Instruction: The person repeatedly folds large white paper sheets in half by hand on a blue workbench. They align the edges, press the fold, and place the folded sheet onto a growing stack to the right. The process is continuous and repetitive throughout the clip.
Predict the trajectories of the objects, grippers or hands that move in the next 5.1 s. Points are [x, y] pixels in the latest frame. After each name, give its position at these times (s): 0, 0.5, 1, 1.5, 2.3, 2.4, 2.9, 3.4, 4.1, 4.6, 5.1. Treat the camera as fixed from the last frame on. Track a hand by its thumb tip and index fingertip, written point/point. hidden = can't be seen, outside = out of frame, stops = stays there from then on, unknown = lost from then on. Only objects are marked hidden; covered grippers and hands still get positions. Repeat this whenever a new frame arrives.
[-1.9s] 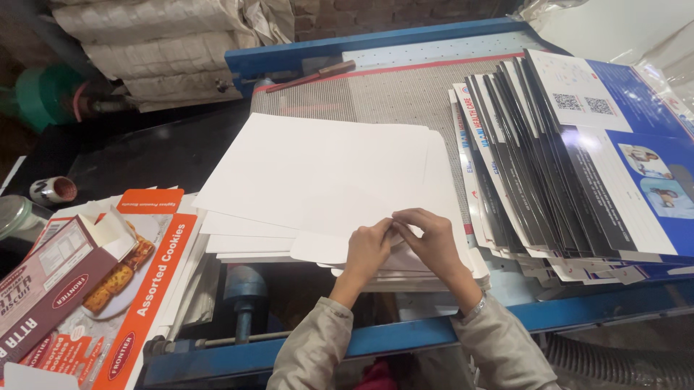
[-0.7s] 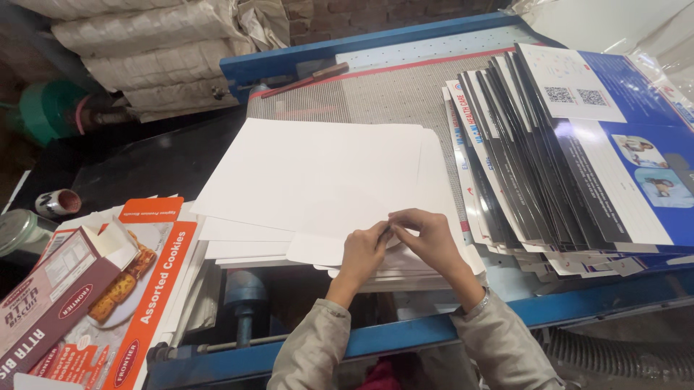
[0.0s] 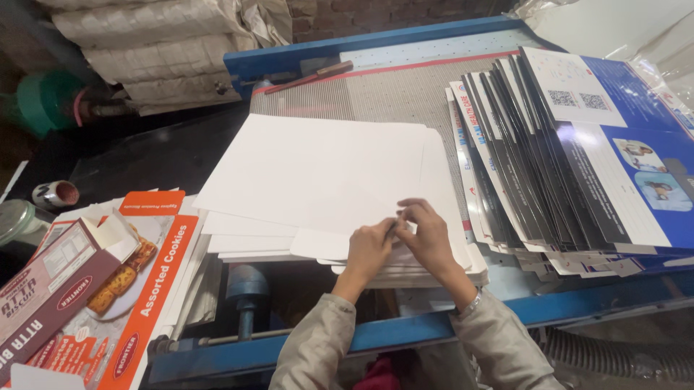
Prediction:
left hand: [394, 229]/[396, 223] [398, 227]/[394, 225] [397, 230]/[393, 228] [344, 221]/[322, 207] [354, 225]/[351, 196] [354, 221]/[349, 196] [359, 215]/[352, 194] [386, 207]/[376, 186] [385, 210]/[383, 190] [387, 215]/[390, 196] [379, 222]/[380, 201]
right hand: [400, 225]/[403, 221] [595, 335]/[603, 319] [406, 238]/[407, 228] [426, 227]/[431, 224] [344, 230]/[339, 199] [349, 216]/[352, 183] [368, 198]/[372, 170] [424, 189]/[434, 183] [420, 197]/[438, 183] [396, 151]/[418, 113] [411, 280]/[406, 242]

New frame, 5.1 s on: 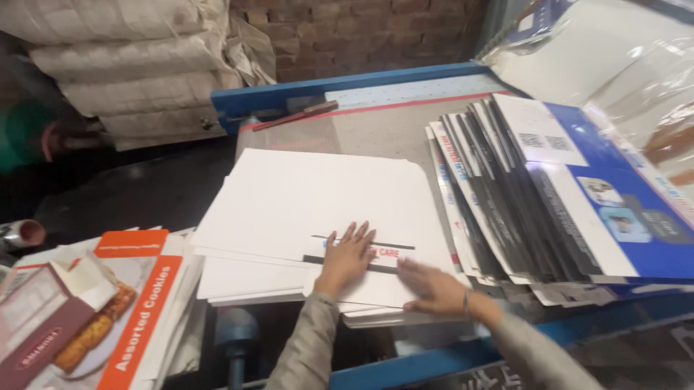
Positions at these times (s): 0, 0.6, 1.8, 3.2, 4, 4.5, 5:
large white sheet with blue printed side: [317, 210] [329, 225] [339, 212] [439, 204] [687, 113] [631, 183] [598, 185]
left hand: [374, 249]/[374, 229] [384, 299]/[378, 274] [360, 265]/[354, 246] [323, 234]/[330, 219] [493, 246]/[482, 224] [410, 313]/[403, 265] [412, 322]/[406, 269]
right hand: [407, 308]/[401, 268] [401, 305]/[397, 293] [414, 262]/[413, 258] [486, 222]/[500, 214] [675, 259]/[663, 227] [604, 262]/[599, 234] [438, 306]/[417, 280]

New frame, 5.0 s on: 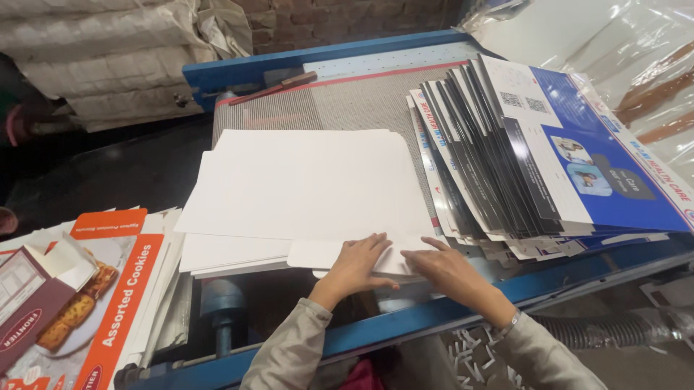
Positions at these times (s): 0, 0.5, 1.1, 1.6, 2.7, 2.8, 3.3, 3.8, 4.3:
large white sheet with blue printed side: [300, 190] [284, 199] [292, 179] [295, 179] [275, 188] [274, 190] [267, 205] [270, 207] [297, 190]
left hand: [396, 291]/[388, 241] [401, 261]/[394, 246] [366, 227]/[365, 225] [367, 233]/[366, 228] [369, 227]/[371, 224] [368, 227]/[367, 221] [367, 226]/[365, 223] [375, 232]/[371, 230] [336, 221]/[305, 197]
right hand: [420, 273]/[399, 251] [395, 240]/[398, 238] [370, 224]/[367, 216] [370, 231]/[370, 223] [370, 224]/[376, 220] [373, 218]/[381, 219] [521, 293]/[532, 281] [381, 233]/[381, 229] [407, 221]/[412, 225]

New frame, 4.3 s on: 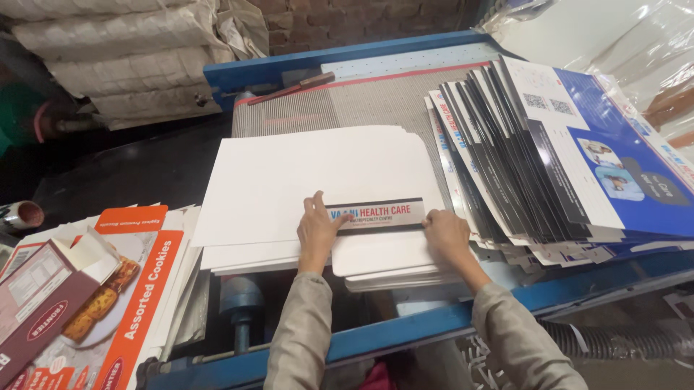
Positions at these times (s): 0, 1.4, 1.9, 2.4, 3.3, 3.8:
large white sheet with blue printed side: [319, 184] [313, 182] [323, 199] [321, 200] [333, 182] [324, 190]
left hand: [353, 217]/[323, 193] [379, 205]/[377, 186] [382, 253]/[379, 230] [400, 253]/[390, 251] [394, 248]/[390, 246] [389, 253]/[383, 250]
right hand: [425, 220]/[430, 224] [392, 190]/[390, 171] [410, 285]/[396, 267] [394, 253]/[405, 254] [397, 246]/[402, 242] [402, 254]/[408, 254]

